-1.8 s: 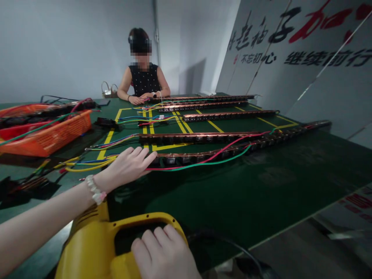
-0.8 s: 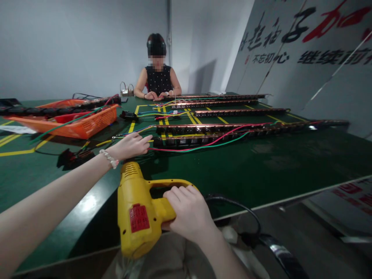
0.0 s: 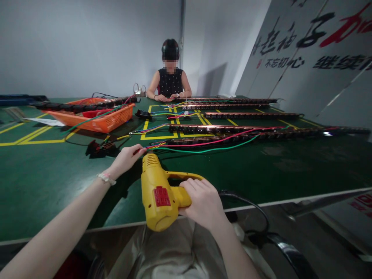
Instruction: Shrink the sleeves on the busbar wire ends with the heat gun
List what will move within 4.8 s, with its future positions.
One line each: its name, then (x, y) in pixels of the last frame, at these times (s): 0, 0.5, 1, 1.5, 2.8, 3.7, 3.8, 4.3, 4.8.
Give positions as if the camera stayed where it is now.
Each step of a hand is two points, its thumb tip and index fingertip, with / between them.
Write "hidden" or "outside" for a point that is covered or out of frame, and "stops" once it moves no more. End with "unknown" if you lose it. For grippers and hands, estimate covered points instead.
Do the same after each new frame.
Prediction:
yellow heat gun: (162, 194) (162, 193) (161, 193) (159, 190) (191, 167) (150, 184) (147, 185) (146, 187) (150, 187)
black and copper busbar with colored wires: (257, 137) (256, 137) (253, 137) (257, 138) (259, 135) (263, 134) (265, 134) (258, 133) (257, 135)
left hand: (146, 150)/(144, 155) (146, 136)/(143, 135) (141, 154)/(138, 160) (139, 150)/(135, 159) (139, 146)/(137, 154) (139, 146)/(134, 154) (139, 146)/(135, 154) (139, 147)/(138, 152) (138, 148)/(139, 151)
right hand: (177, 203)/(181, 190) (179, 202)/(182, 190) (177, 203)/(178, 189) (173, 200)/(171, 186) (200, 180)/(201, 172) (144, 215)/(162, 184) (140, 218)/(159, 184) (141, 222)/(159, 186) (146, 220)/(163, 185)

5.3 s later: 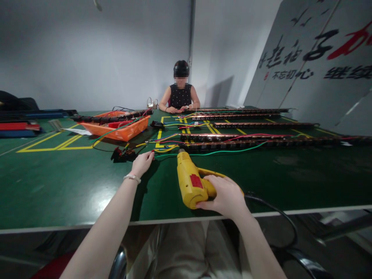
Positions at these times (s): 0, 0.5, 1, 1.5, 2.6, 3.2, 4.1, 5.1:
yellow heat gun: (194, 181) (202, 180) (194, 181) (176, 186) (178, 188) (204, 183) (184, 181) (158, 188)
right hand: (196, 204)/(204, 181) (205, 201)/(213, 181) (191, 202)/(204, 187) (170, 211)/(187, 191) (178, 215)/(189, 187) (208, 202)/(214, 180) (171, 209)/(187, 170) (147, 222)/(162, 173)

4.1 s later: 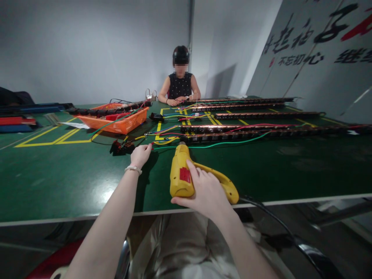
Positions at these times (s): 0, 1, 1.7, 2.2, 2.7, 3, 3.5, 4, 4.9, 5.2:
yellow heat gun: (185, 174) (159, 180) (193, 176) (206, 175) (185, 178) (164, 182) (165, 182) (190, 173) (186, 174) (163, 182)
right hand: (172, 201)/(188, 162) (149, 214)/(162, 165) (193, 207)/(195, 161) (203, 201)/(209, 160) (175, 207)/(191, 167) (150, 220)/(169, 169) (157, 214)/(167, 167) (187, 204)/(192, 160) (179, 201)/(191, 166) (153, 219)/(169, 172)

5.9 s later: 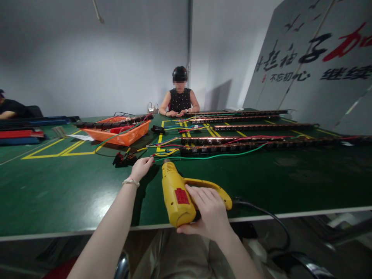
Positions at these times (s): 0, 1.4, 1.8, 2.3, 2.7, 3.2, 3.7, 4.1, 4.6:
yellow heat gun: (179, 195) (163, 190) (161, 192) (184, 188) (196, 184) (196, 183) (186, 184) (167, 188) (174, 191)
right hand: (176, 229)/(186, 187) (151, 228)/(171, 184) (153, 230)/(168, 184) (184, 220)/(192, 182) (196, 210)/(203, 178) (216, 187)/(217, 181) (199, 187)/(208, 191) (179, 191)/(188, 191) (189, 204)/(195, 192)

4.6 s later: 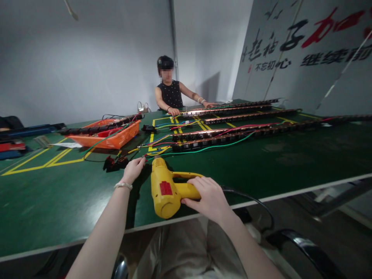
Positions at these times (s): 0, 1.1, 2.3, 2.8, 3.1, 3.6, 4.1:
yellow heat gun: (167, 188) (197, 179) (154, 193) stops
right hand: (183, 200)/(189, 187) (213, 189)/(216, 179) (170, 208)/(175, 190) (169, 206)/(175, 188) (169, 205)/(175, 187) (170, 203)/(176, 187) (165, 209)/(174, 187)

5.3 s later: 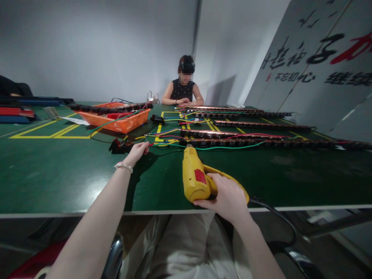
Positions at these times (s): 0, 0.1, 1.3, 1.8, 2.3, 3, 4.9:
yellow heat gun: (198, 175) (198, 175) (160, 175) (163, 170) stops
right hand: (196, 200)/(206, 177) (195, 200)/(206, 177) (162, 178)/(168, 172) (173, 154)/(181, 152) (182, 152)/(188, 147) (164, 152)/(168, 151) unknown

